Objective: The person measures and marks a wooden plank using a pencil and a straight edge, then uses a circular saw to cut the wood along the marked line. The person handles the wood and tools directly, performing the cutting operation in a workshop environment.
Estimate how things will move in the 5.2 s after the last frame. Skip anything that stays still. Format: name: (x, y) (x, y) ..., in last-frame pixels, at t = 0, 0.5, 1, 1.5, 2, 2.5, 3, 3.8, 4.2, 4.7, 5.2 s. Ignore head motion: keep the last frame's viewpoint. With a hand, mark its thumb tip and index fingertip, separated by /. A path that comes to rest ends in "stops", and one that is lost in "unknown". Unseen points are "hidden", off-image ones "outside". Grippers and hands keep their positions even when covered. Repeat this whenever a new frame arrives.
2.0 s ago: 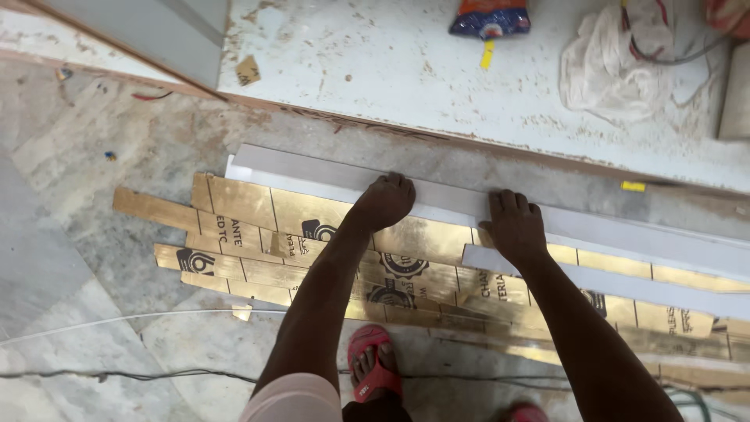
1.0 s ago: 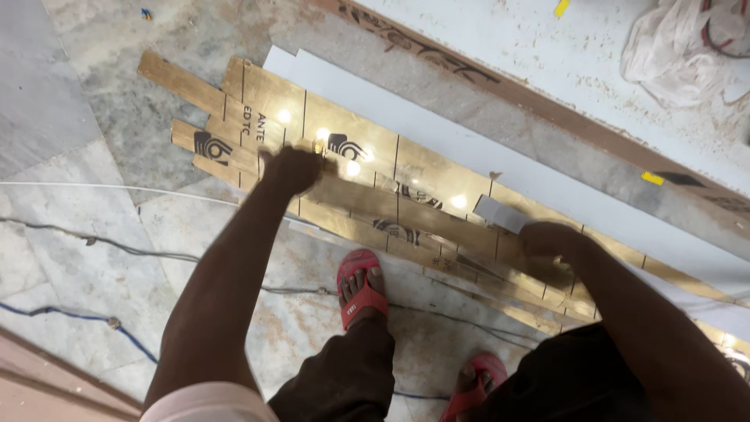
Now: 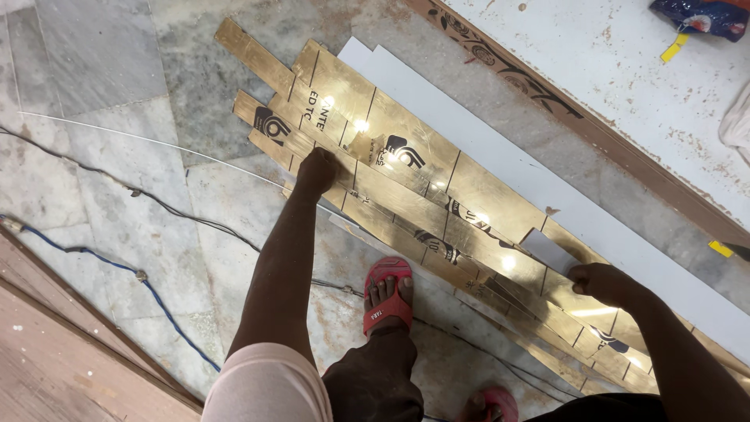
long gold laminate strip with white back: (527, 275) (544, 265) (613, 278) (579, 269) (558, 267) (552, 285) (560, 285) (703, 300) outside hidden outside
left hand: (333, 154)/(329, 156) (327, 154)/(325, 148) (444, 244)/(459, 212) (385, 249)/(386, 220) (454, 222)/(476, 197) (461, 217)/(461, 210) (457, 216)/(466, 202) (525, 199)/(549, 110) outside/(635, 318) unknown
right hand: (575, 288)/(570, 284) (579, 271)/(577, 265) (517, 232)/(512, 231) (515, 269)/(519, 250) (565, 281)/(569, 273) (570, 300)/(574, 289) (573, 290)/(578, 290) (663, 325)/(709, 288) (683, 415)/outside outside outside

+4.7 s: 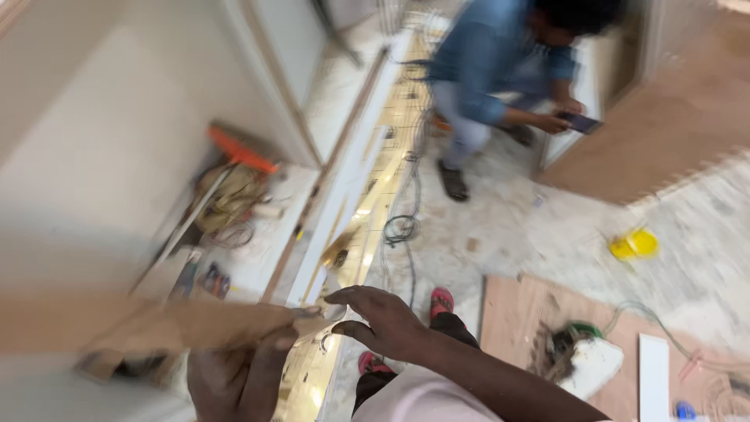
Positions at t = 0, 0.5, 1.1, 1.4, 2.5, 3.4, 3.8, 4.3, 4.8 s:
long gold laminate strip with white back: (311, 322) (679, 278) (654, 306) (641, 319) outside outside outside outside outside
left hand: (284, 337)/(281, 319) (748, 268)/(718, 251) (713, 292)/(699, 296) (698, 312)/(689, 316) outside outside outside outside outside
right hand: (339, 330)/(333, 298) (643, 295)/(622, 294) (609, 333)/(594, 345) (582, 349)/(567, 358) (679, 297)/(667, 296) outside outside outside outside

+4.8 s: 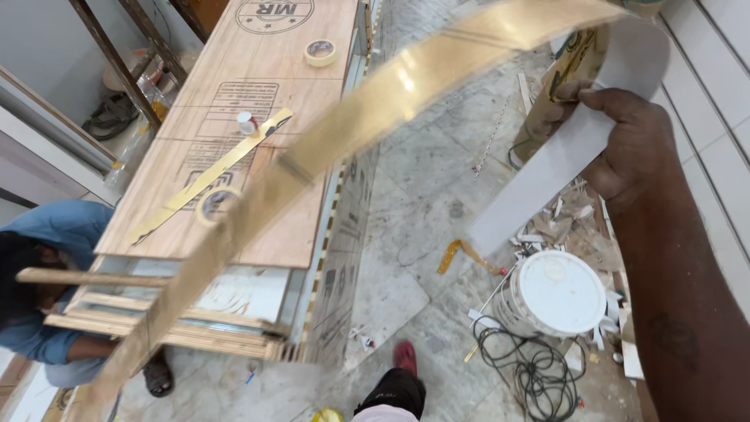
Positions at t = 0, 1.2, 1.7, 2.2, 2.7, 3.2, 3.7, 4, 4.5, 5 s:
long gold laminate strip with white back: (311, 152) outside outside outside (312, 12) (315, 4) stops
left hand: (187, 320)/(177, 314) (311, 45)/(296, 60) (322, 73)/(314, 82) (342, 43)/(335, 48) (315, 67)/(311, 64) (331, 36)/(325, 38) (335, 39)/(326, 39) stops
right hand: (589, 93)/(572, 89) (472, 27)/(455, 12) outside outside outside unknown

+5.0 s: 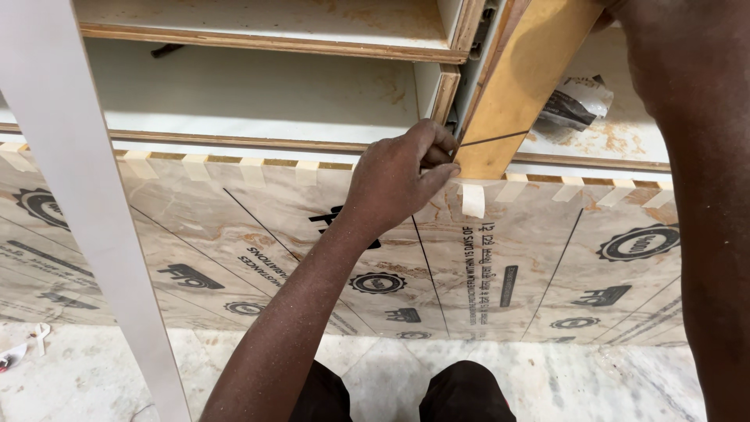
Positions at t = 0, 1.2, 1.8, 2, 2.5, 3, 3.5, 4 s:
long gold laminate strip with white back: (527, 70) (562, 40) (582, 15) outside outside outside outside outside
left hand: (454, 172)/(445, 149) (492, 184)/(467, 135) (490, 187)/(460, 156) (478, 174)/(445, 142) (440, 137)/(419, 83) outside outside outside
right hand: outside (580, 20)/outside (561, 28)/(638, 24) (525, 38)/(582, 43) (457, 28)/(513, 1) (458, 33)/(504, 21) (455, 47)/(502, 37) (463, 63)/(502, 52)

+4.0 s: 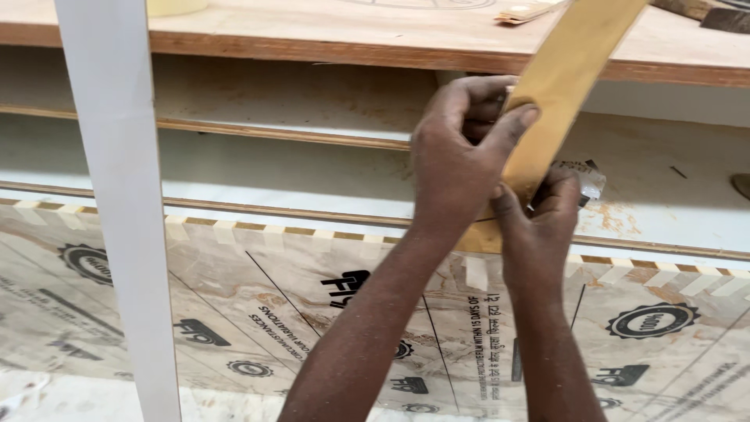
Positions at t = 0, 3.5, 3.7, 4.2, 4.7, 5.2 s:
long gold laminate strip with white back: (562, 76) (482, 187) (488, 165) (510, 124) (521, 118) (520, 117)
left hand: (529, 110)/(504, 84) (467, 144)/(446, 147) (485, 129)/(462, 127) (497, 132)/(467, 131) (497, 125)/(468, 142) (497, 118)/(470, 151)
right hand: (496, 183)/(529, 172) (460, 205)/(495, 169) (463, 196)/(500, 162) (473, 199)/(505, 163) stops

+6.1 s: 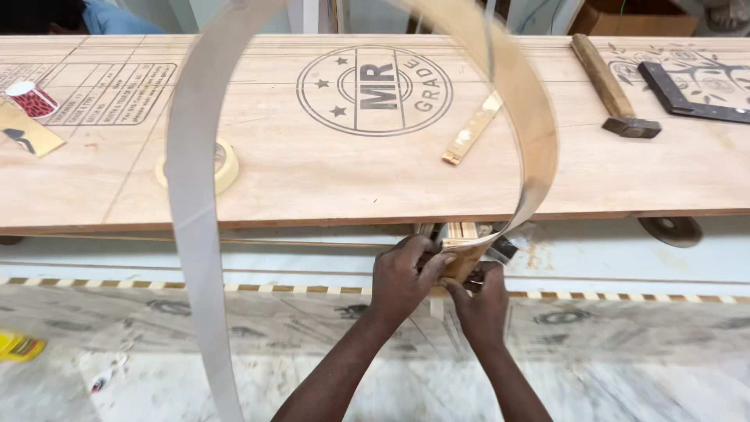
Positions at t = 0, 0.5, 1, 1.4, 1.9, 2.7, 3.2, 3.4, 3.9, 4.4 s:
long gold laminate strip with white back: (434, 12) (296, 108) (272, 112) (168, 160) outside (380, 352) outside outside outside outside
left hand: (450, 256)/(432, 249) (436, 255)/(432, 249) (425, 256)/(413, 254) (459, 316)/(439, 299) outside outside outside outside outside outside
right hand: (446, 280)/(472, 268) (437, 277)/(463, 264) (451, 252)/(467, 238) (455, 285)/(451, 278) outside outside/(416, 391) outside/(141, 391) outside/(89, 404) outside outside

